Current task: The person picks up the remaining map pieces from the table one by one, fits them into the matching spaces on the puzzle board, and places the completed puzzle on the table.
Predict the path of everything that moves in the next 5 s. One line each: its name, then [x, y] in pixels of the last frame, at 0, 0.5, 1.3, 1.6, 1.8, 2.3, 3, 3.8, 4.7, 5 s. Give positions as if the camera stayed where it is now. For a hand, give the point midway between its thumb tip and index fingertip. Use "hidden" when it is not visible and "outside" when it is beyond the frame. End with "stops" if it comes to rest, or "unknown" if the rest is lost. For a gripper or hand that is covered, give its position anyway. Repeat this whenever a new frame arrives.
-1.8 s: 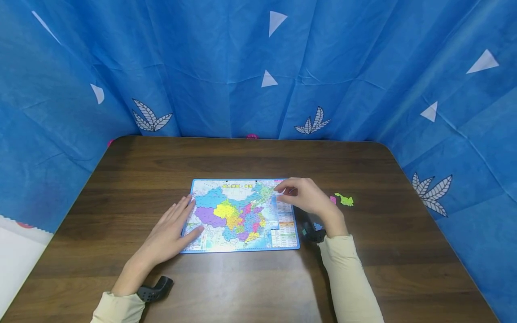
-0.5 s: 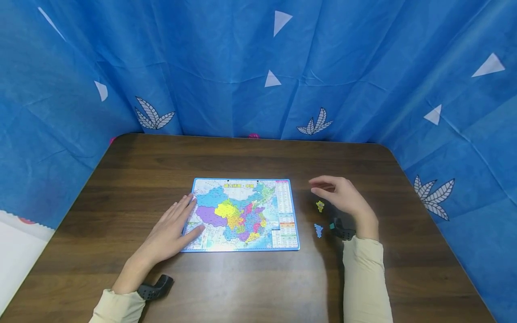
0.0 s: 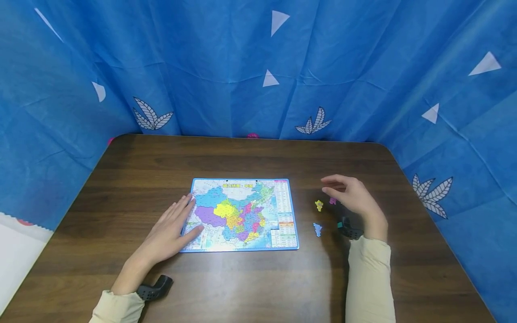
light green map puzzle piece: [345, 201] [345, 201] [343, 199] [343, 198] [343, 198] [343, 198] [342, 196] [341, 193] [339, 190] [336, 187]
right hand: [325, 187] [336, 190] [341, 199] [341, 199] [340, 200] [341, 200] [342, 198] [342, 195] [339, 190] [336, 187]

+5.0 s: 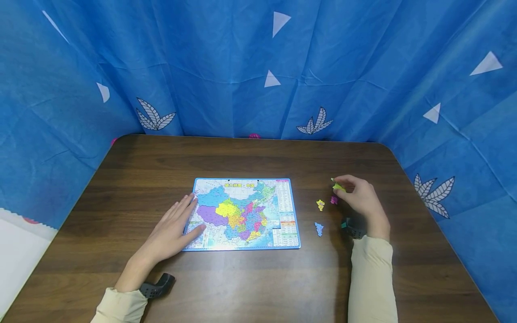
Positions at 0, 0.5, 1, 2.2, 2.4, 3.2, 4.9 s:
light green map puzzle piece: [338, 187] [333, 183] [328, 180] [317, 177] [316, 177] [309, 176] [288, 177]
right hand: [337, 187] [332, 184] [326, 181] [316, 179] [315, 179] [307, 178] [285, 180]

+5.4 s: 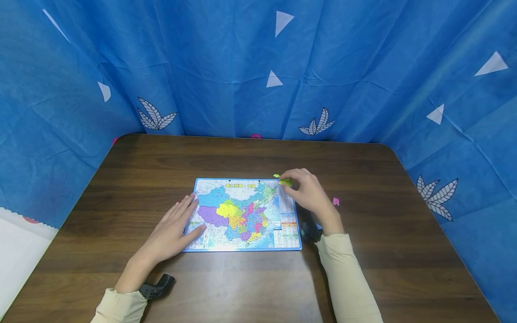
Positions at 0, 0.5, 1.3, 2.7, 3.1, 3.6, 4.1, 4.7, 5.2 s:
light green map puzzle piece: [284, 181] [280, 182] [272, 186] [269, 188] stops
right hand: [281, 183] [276, 185] [268, 188] [266, 191] [266, 193] [264, 191] [264, 192] [264, 193] [268, 192]

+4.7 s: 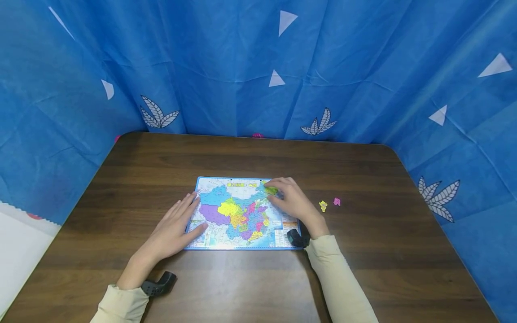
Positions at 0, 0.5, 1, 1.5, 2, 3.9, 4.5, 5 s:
right hand: [266, 193] [270, 191] [278, 187] [290, 186] [301, 183] [322, 205] [320, 206] [317, 203]

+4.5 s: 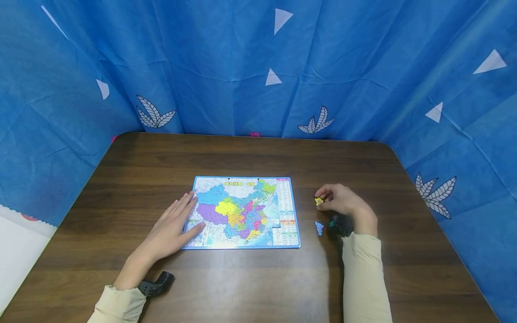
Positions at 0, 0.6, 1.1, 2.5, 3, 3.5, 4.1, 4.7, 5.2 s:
small yellow map puzzle piece: [318, 201] [315, 197] [315, 196] [312, 196] [311, 195] [309, 193] [304, 190] [298, 189] [292, 188]
right hand: [317, 204] [315, 201] [314, 200] [311, 201] [311, 198] [308, 195] [304, 193] [296, 192] [291, 192]

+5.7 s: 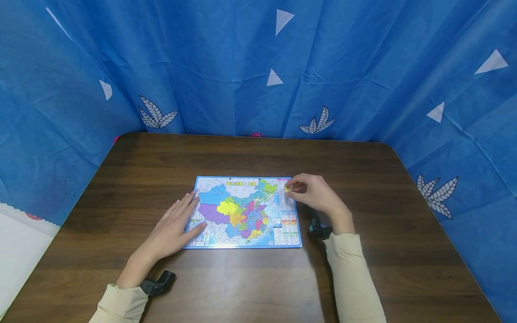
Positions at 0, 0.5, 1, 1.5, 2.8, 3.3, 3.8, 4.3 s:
small yellow map puzzle piece: [288, 188] [282, 190] [277, 192] [271, 194] [260, 199] [258, 201] stops
right hand: [287, 193] [281, 193] [275, 195] [269, 197] [257, 205] [255, 206] stops

